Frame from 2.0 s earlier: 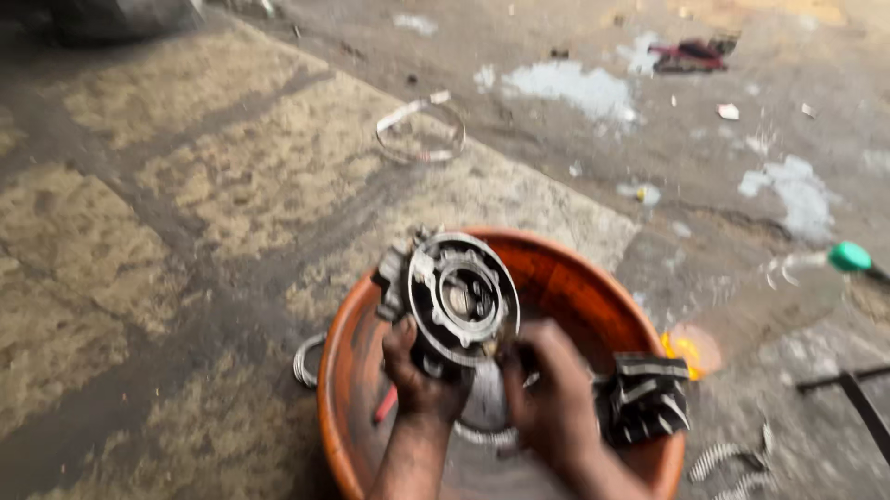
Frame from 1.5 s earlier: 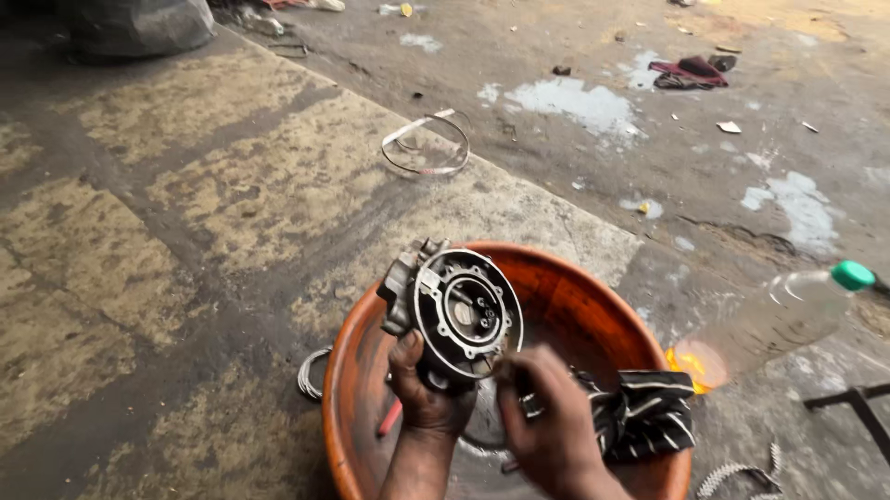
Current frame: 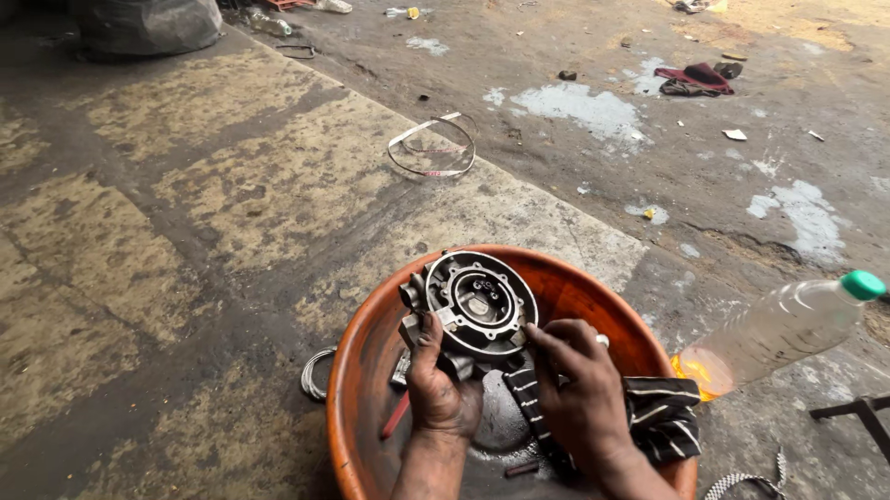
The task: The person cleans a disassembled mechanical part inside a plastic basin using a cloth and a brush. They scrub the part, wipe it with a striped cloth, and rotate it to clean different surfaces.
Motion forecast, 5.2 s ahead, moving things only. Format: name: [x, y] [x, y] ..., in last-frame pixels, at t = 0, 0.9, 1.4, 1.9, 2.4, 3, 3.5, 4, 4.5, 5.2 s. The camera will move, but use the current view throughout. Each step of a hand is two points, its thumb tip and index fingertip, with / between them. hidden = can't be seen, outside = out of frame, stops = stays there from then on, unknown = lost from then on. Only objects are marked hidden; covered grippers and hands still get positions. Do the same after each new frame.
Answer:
round metal housing: [470, 308] [455, 299] [462, 297] [471, 299] [463, 293] [468, 306] [482, 312] [488, 315] [478, 306] [496, 323]
small dark abrasive pad: [526, 336] [546, 323] [558, 315] [501, 348] [570, 314] [573, 316] [551, 320] [549, 319] [535, 348] [558, 323]
left hand: [430, 315]/[451, 294] [412, 312]/[429, 290] [424, 309]/[437, 284] [422, 307]/[440, 284] [415, 309]/[435, 281] [420, 312]/[436, 289] [424, 321]/[449, 303] [428, 321]/[454, 302] [418, 318]/[444, 298] [435, 320]/[460, 306]
right hand: [533, 350]/[528, 325] [563, 336]/[552, 313] [554, 337]/[546, 316] [523, 344]/[527, 348] [562, 317]/[567, 322] [566, 311]/[578, 318] [551, 329]/[553, 324] [553, 326]/[566, 324] [548, 345]/[551, 333] [562, 330]/[559, 343]

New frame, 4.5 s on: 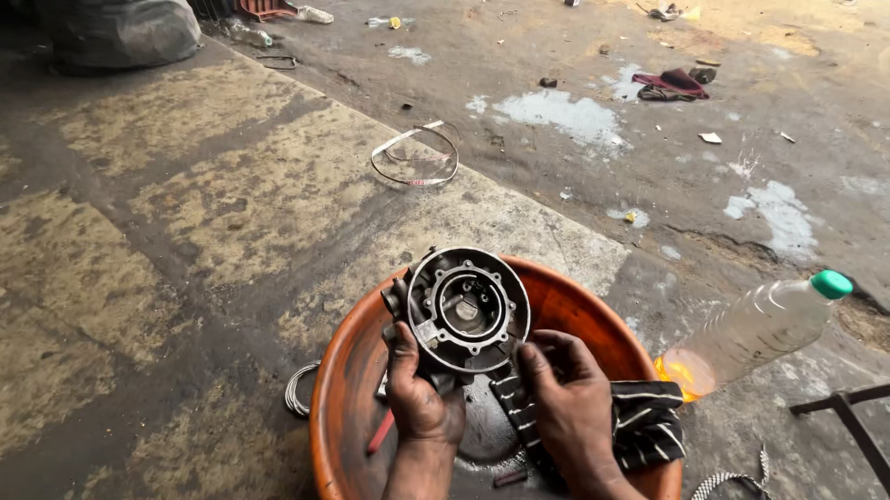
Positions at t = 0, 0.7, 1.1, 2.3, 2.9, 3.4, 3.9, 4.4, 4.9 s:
round metal housing: [460, 311] [479, 328] [472, 324] [472, 318] [467, 315] [471, 313] [467, 317] stops
small dark abrasive pad: [519, 351] [541, 325] [538, 343] [512, 357] [503, 360] [502, 360] [499, 364] [511, 351] [510, 356]
left hand: [400, 326]/[427, 304] [418, 327]/[443, 312] [412, 329]/[436, 306] [417, 329]/[432, 309] [422, 336]/[432, 314] [433, 328]/[444, 317] [433, 334]/[444, 324] [439, 332]/[449, 330] [437, 340]/[447, 335]
right hand: [531, 347]/[534, 336] [545, 333]/[543, 345] [538, 354]/[535, 363] [507, 362]/[508, 368] [508, 351]/[510, 360] [506, 356]/[503, 360] [498, 366]/[496, 372] [507, 356]/[505, 372] [504, 362]/[504, 374]

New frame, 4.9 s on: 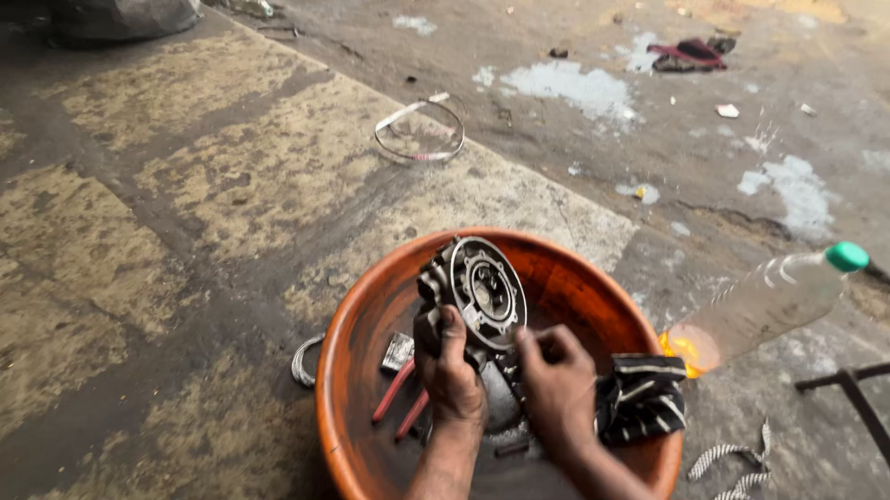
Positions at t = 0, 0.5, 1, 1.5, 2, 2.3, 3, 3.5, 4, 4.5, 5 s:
small dark abrasive pad: [519, 335] [523, 328] [476, 344] [498, 333] [512, 324] [512, 328] [505, 328] [516, 318] [518, 329] [517, 337] [508, 349]
left hand: [446, 317]/[455, 313] [405, 303]/[425, 274] [425, 298]/[431, 276] [422, 298]/[431, 276] [417, 299]/[434, 284] [422, 299]/[431, 278] [415, 301]/[435, 281] [407, 304]/[427, 280] stops
right hand: [512, 340]/[512, 352] [536, 344]/[535, 320] [481, 372]/[477, 342] [498, 351]/[497, 324] [509, 345]/[506, 317] [512, 339]/[510, 315] [503, 352]/[497, 327] [514, 351]/[507, 324] [524, 355]/[515, 330] [529, 357]/[519, 331] [524, 357]/[511, 339]

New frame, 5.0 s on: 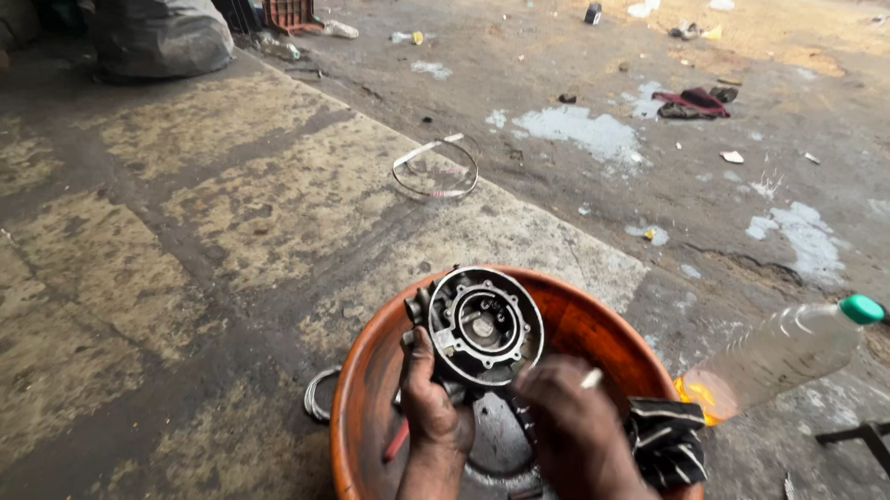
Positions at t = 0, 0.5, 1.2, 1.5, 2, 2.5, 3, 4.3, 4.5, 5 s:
round metal housing: [477, 328] [484, 323] [495, 322] [494, 325] [498, 331] [490, 330] [499, 333] [439, 309] [437, 309] [474, 320]
green-handled screwdriver: hidden [451, 435] [451, 435] [451, 435] [451, 435] [451, 435] [451, 435] [451, 435] [494, 419] [532, 358]
small dark abrasive pad: [521, 381] [585, 361] [510, 380] [501, 387] [504, 392] [503, 380] [498, 393] [529, 480] stops
left hand: [417, 334]/[442, 315] [450, 316]/[462, 320] [454, 322]/[463, 321] [464, 323]/[474, 333] [472, 324]/[479, 343] [460, 319]/[465, 337] [462, 322]/[473, 336] [398, 305]/[412, 310] [400, 304]/[414, 314] [455, 312]/[455, 329]
right hand: [537, 389]/[525, 370] [590, 350]/[578, 345] [514, 404]/[505, 374] [515, 416]/[498, 381] [508, 413]/[499, 384] [537, 411]/[510, 383] [504, 401]/[498, 379] [480, 401]/[455, 391] [543, 435]/[519, 408] [571, 397]/[544, 357]

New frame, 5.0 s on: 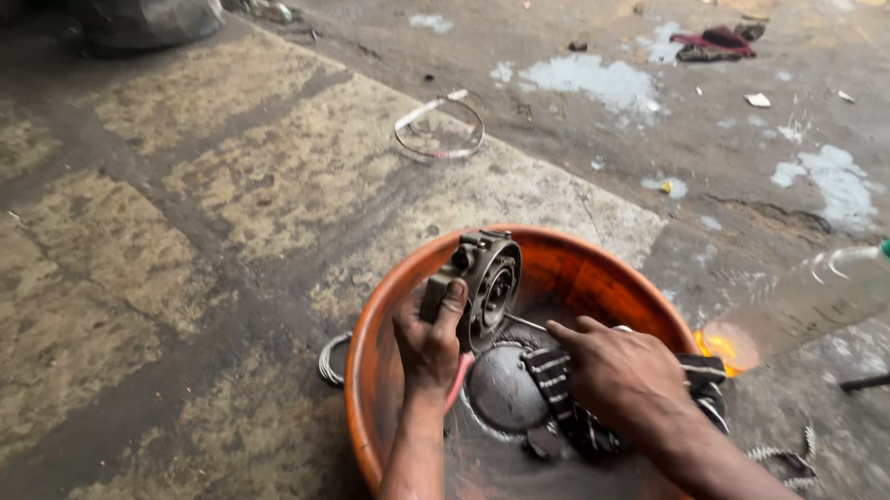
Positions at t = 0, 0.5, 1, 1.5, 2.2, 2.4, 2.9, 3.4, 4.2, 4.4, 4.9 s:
round metal housing: [477, 290] [487, 296] [494, 306] [459, 286] [504, 307] [505, 306] [533, 315] [543, 326] [534, 315] [535, 327] [548, 328]
black cloth with white stripes: [633, 403] [633, 403] [633, 403] [633, 403] [655, 392] [582, 408] [582, 300] [585, 345] [660, 281] [613, 256] [626, 295]
green-handled screwdriver: [538, 328] [534, 358] [530, 367] [528, 384] [525, 414] stops
left hand: [457, 283]/[458, 301] [459, 287]/[460, 305] [466, 290]/[467, 315] [437, 281]/[444, 290] [454, 279]/[469, 300] [453, 284]/[466, 283] [488, 289]/[502, 328] [494, 296]/[512, 312] [473, 292]/[490, 291] [512, 311]/[517, 314] [512, 330]/[519, 311]
right hand: [581, 366]/[552, 326] [573, 399]/[531, 363] [579, 400]/[567, 388] [580, 429]/[572, 426] [512, 379]/[510, 352] [550, 377]/[526, 353] [545, 357]/[537, 320] [584, 319]/[578, 297] [648, 259]/[628, 258] [565, 311]/[563, 280] [602, 269]/[573, 281]

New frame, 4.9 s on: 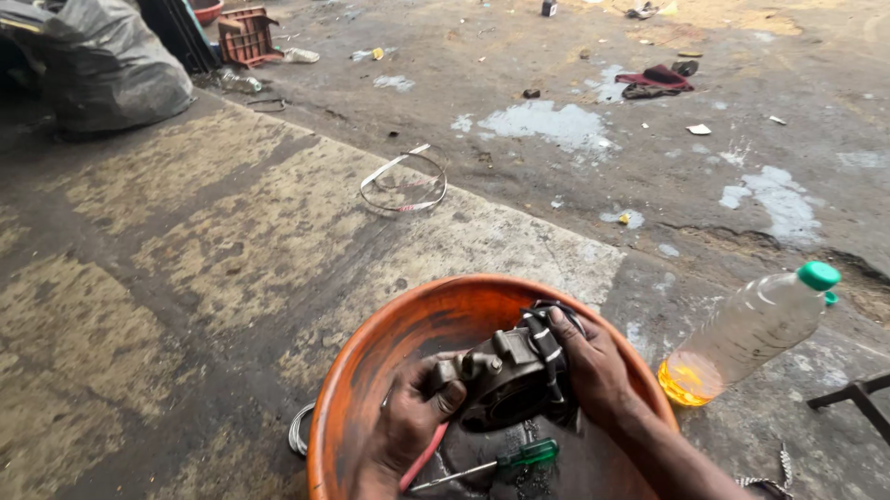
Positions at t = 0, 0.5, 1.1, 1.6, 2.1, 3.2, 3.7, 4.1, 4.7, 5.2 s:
round metal housing: [503, 378] [517, 394] [539, 405] [479, 377] [477, 366] [483, 383] [502, 407] [509, 412] [507, 411] [512, 422]
black cloth with white stripes: [556, 347] [573, 337] [571, 345] [485, 417] [585, 393] [509, 456] stops
small dark abrasive pad: outside outside outside outside outside [485, 477] [555, 457] [519, 411] [518, 407] [522, 404]
left hand: [463, 385]/[475, 363] [537, 427]/[484, 405] [552, 439]/[505, 409] [489, 390]/[463, 378] [502, 394]/[467, 387] [503, 407]/[460, 388] [517, 448]/[480, 400] [524, 442]/[506, 402] [513, 442]/[502, 415] [524, 455]/[514, 407]
right hand: [552, 313]/[527, 326] [601, 273]/[579, 286] [575, 329]/[562, 303] [521, 407]/[487, 369] [633, 345]/[629, 305] [481, 498]/[495, 485] [562, 461]/[570, 460] [531, 404]/[532, 382] [526, 410]/[539, 397] [526, 397]/[539, 389]

